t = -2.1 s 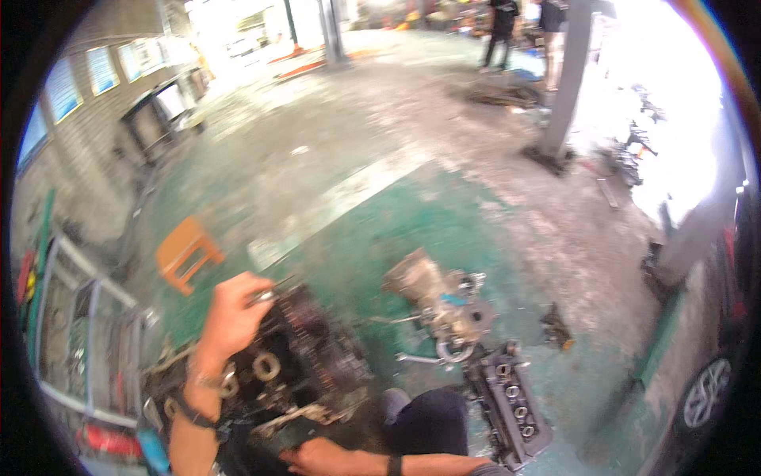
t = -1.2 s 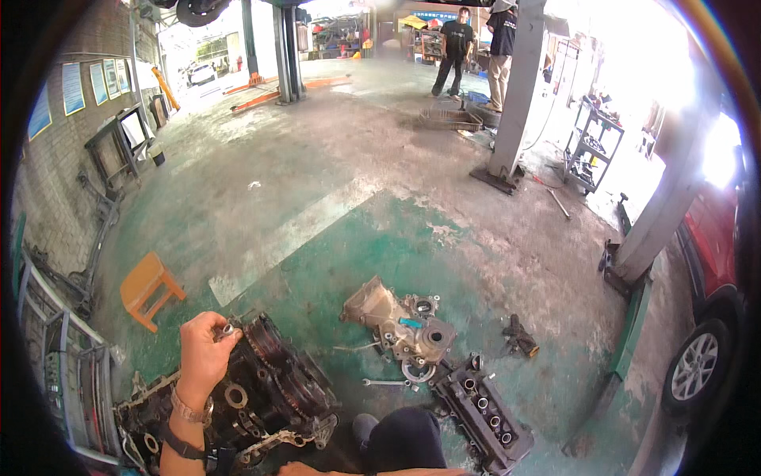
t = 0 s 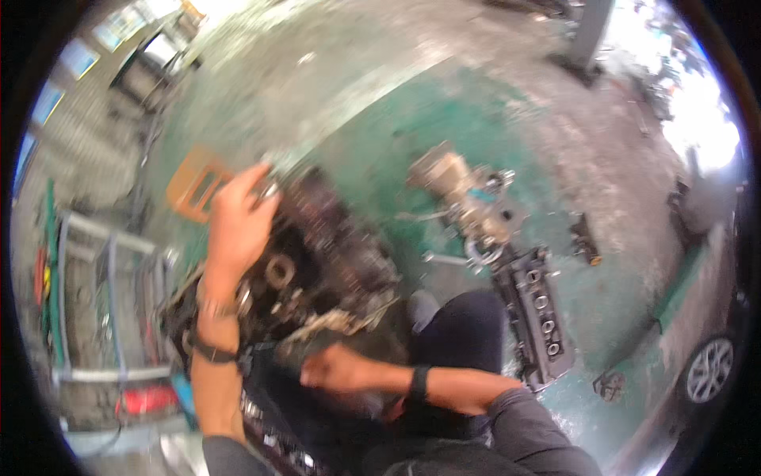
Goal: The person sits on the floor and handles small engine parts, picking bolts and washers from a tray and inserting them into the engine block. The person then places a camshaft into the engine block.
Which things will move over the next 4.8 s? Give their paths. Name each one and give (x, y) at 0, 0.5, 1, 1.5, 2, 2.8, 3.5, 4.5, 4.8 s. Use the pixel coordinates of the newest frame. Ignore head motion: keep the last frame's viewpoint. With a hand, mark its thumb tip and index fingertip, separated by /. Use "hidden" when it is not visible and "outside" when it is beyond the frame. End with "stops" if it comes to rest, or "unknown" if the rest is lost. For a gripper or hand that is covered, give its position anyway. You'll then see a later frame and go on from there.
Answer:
silver metal socket: (269, 190) (277, 184) (281, 180) (274, 182) (276, 182) (333, 376) (261, 370) (281, 242) (298, 243)
dark steel bolt: hidden (332, 374) (332, 375) (333, 374) (333, 373) (310, 373) (283, 372) (309, 235) (319, 238)
left hand: (272, 196)/(267, 174) (285, 184)/(274, 180) (282, 183)/(275, 176) (279, 185)/(275, 180) (286, 189)/(277, 176) (332, 381)/(321, 373) (273, 365)/(272, 364) (300, 244)/(294, 216) (309, 251)/(309, 233)
right hand: (303, 380)/(309, 378) (327, 324)/(302, 355) (328, 322)/(299, 355) (328, 322)/(298, 354) (326, 323)/(298, 353) (326, 328)/(300, 355) (321, 338)/(301, 359) (309, 387)/(297, 369) (310, 392)/(299, 368)

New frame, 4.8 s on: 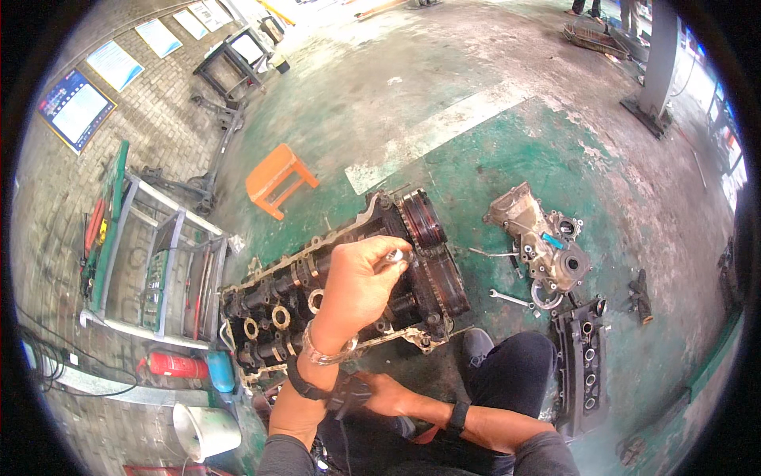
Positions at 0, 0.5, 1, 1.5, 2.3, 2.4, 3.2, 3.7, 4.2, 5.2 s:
silver metal socket: (391, 258) (395, 257) (395, 266) (401, 262) (407, 263) (404, 260) (404, 266) (398, 261) stops
left hand: (399, 268)/(403, 251) (409, 260)/(394, 251) (388, 268)/(403, 249) (403, 263)/(402, 256) (412, 261)/(397, 253) (408, 260)/(394, 258) (411, 263)/(399, 256) (409, 263)/(393, 258) stops
right hand: (355, 400)/(350, 375) (352, 409)/(354, 398) (347, 403)/(354, 400) (347, 404)/(358, 400) (351, 403)/(361, 400) (351, 405)/(366, 404) (349, 405)/(352, 394) stops

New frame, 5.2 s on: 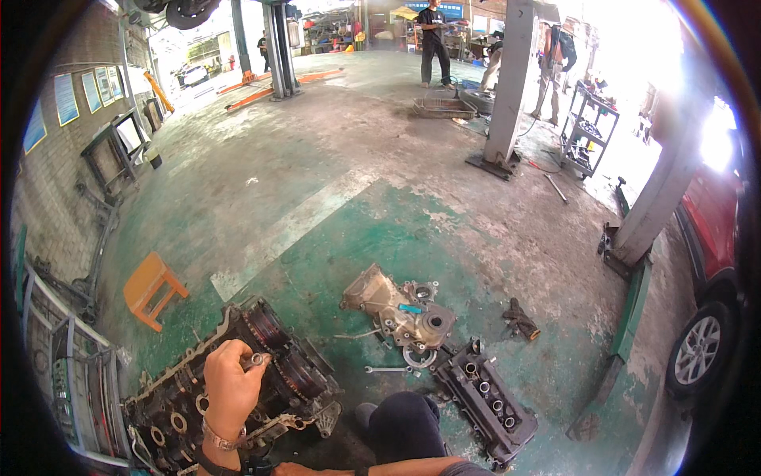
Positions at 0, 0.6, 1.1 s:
silver metal socket: (253, 361) (225, 327) (230, 318)
left hand: (263, 362)/(249, 360) (230, 323)/(223, 314) (237, 317)/(231, 314)

